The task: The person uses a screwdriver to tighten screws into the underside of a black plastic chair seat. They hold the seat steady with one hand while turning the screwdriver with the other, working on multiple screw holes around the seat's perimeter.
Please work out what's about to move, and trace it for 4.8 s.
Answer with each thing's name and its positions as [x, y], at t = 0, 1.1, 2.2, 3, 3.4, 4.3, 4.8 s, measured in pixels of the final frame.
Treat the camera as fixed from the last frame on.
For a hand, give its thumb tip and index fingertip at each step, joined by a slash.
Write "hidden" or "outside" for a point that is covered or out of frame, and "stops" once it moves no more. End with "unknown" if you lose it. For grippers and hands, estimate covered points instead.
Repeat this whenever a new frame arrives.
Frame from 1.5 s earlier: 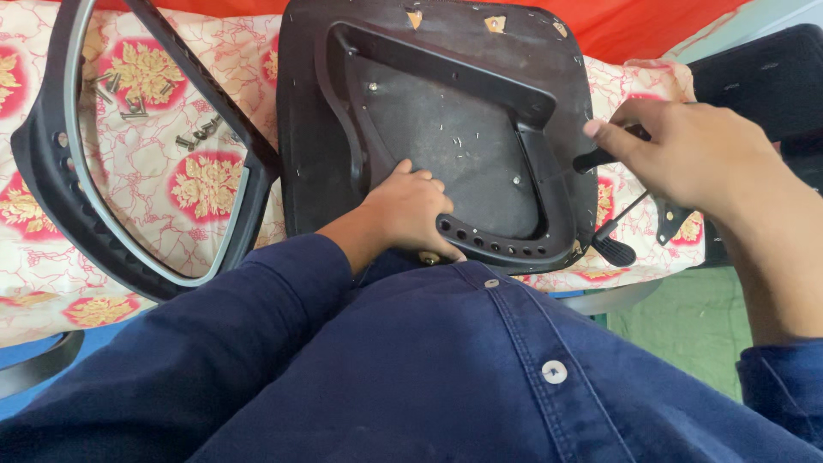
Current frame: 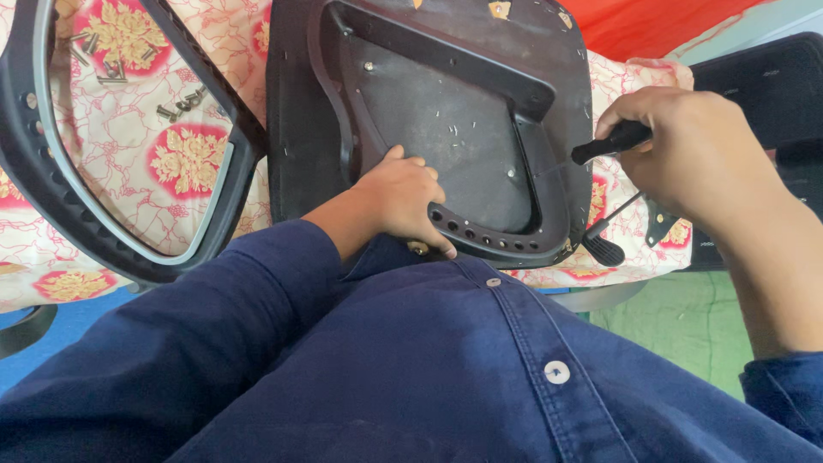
black-handled screwdriver: [597, 148] [611, 148] [551, 203] [670, 173] [638, 172] [604, 173] [603, 172]
left hand: [446, 264]/[428, 211] [446, 259]/[422, 211] [439, 260]/[432, 205] [532, 180]/[540, 184] [546, 208]/[537, 193] stops
right hand: [631, 156]/[608, 133] [637, 164]/[641, 128] [593, 186]/[581, 175] [690, 158]/[708, 160] [649, 155]/[674, 155] [613, 162]/[642, 157] [617, 160]/[642, 159]

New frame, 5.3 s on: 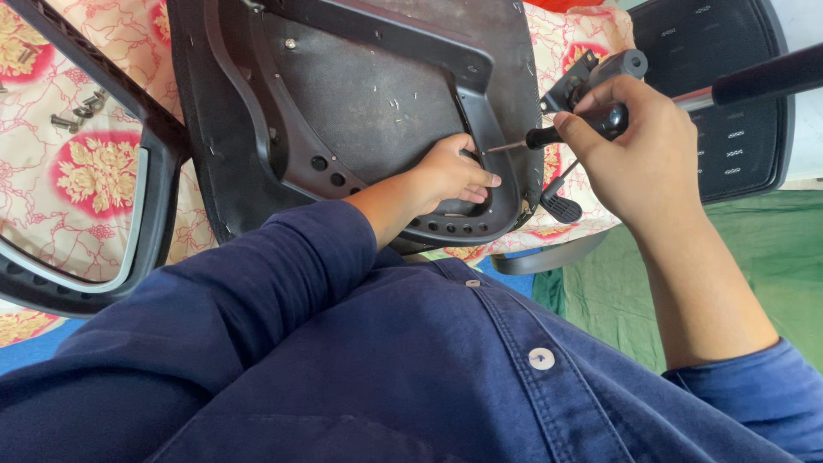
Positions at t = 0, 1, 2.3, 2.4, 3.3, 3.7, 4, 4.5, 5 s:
black-handled screwdriver: [548, 135] [547, 137] [532, 115] [528, 114] [526, 119] [518, 141] [539, 136] [541, 135] [543, 158]
right hand: [561, 123]/[588, 118] [557, 119]/[586, 114] [537, 110]/[563, 63] [542, 107]/[556, 64] [537, 113]/[551, 70] [535, 152]/[535, 121] [547, 152]/[556, 111] [580, 103]/[561, 113] [587, 110]/[583, 127]

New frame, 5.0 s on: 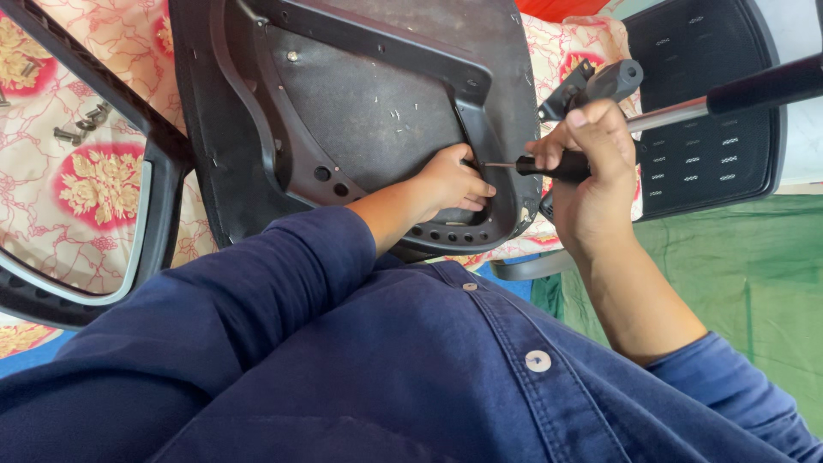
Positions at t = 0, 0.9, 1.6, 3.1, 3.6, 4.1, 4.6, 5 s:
black-handled screwdriver: [543, 166] [594, 164] [603, 159] [531, 131] [582, 121] [537, 106] [533, 106] [530, 109]
black plastic armrest with holes: [310, 161] [310, 161] [314, 167] [308, 154] [297, 160] stops
left hand: [491, 192]/[483, 169] [493, 195]/[482, 179] [456, 243]/[451, 178] [438, 222]/[388, 188] [446, 220]/[397, 184] [469, 214]/[425, 188] stops
right hand: [584, 119]/[581, 136] [706, 110]/[643, 161] [706, 109]/[648, 158] [513, 134]/[516, 117] [631, 20]/[605, 69] [574, 14]/[561, 70] [557, 14]/[549, 75] [565, 14]/[551, 82]

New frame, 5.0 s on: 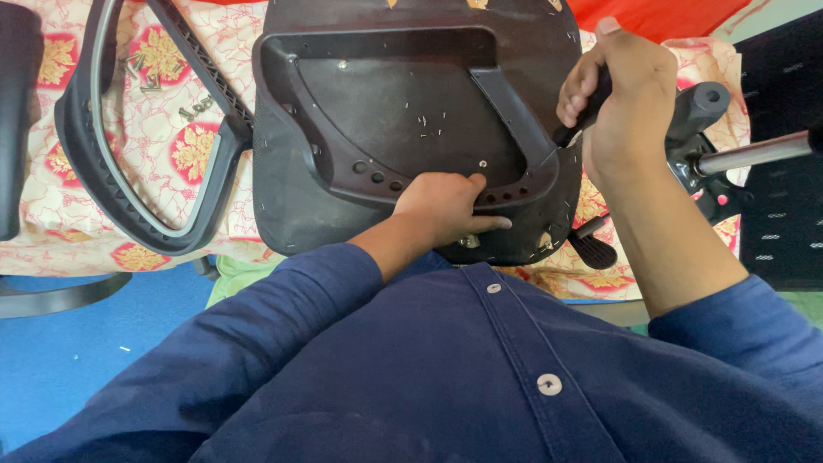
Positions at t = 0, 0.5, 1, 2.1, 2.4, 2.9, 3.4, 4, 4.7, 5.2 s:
black-handled screwdriver: [572, 125] [563, 124] [560, 135] [582, 124] [580, 137] [573, 129] [573, 132] [585, 138] [593, 136] [581, 132]
right hand: [615, 27]/[598, 98] [593, 24]/[590, 66] [601, 54]/[567, 107] [627, 47]/[618, 76] [634, 52]/[600, 111] [645, 26]/[598, 76] [630, 71]/[596, 89] [661, 59]/[625, 89] [689, 52]/[622, 71] [636, 70]/[593, 75]

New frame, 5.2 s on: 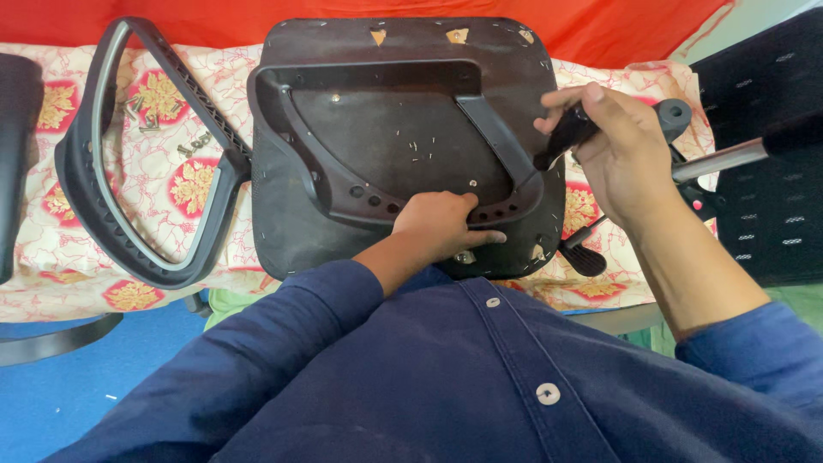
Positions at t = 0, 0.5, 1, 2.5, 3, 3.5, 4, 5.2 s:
black-handled screwdriver: [556, 147] [562, 152] [550, 150] [551, 154] [554, 162] [551, 166] [576, 163] [573, 177]
left hand: [502, 242]/[461, 223] [505, 241]/[463, 224] [509, 244]/[473, 219] [536, 227]/[507, 213] [538, 231]/[502, 214] stops
right hand: [598, 89]/[561, 96] [616, 84]/[580, 111] [559, 93]/[584, 105] [548, 151]/[576, 123] [558, 165]/[589, 125] [549, 175]/[578, 141] [582, 174]/[613, 132] [574, 197]/[598, 145]

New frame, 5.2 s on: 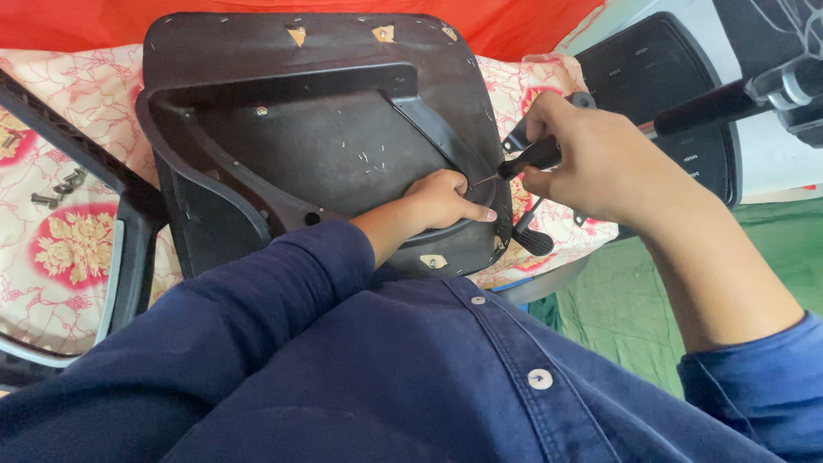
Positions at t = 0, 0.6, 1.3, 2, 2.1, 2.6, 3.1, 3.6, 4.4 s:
black-handled screwdriver: [521, 163] [521, 158] [523, 163] [526, 166] [529, 164] [511, 162] [521, 163] [520, 160] [496, 152]
right hand: [525, 182]/[539, 132] [526, 171]/[549, 119] [527, 158]/[557, 133] [524, 180]/[560, 131] [524, 169]/[563, 143] [520, 178]/[519, 142] [525, 171]/[537, 143] [524, 168]/[535, 139] [513, 165]/[511, 126]

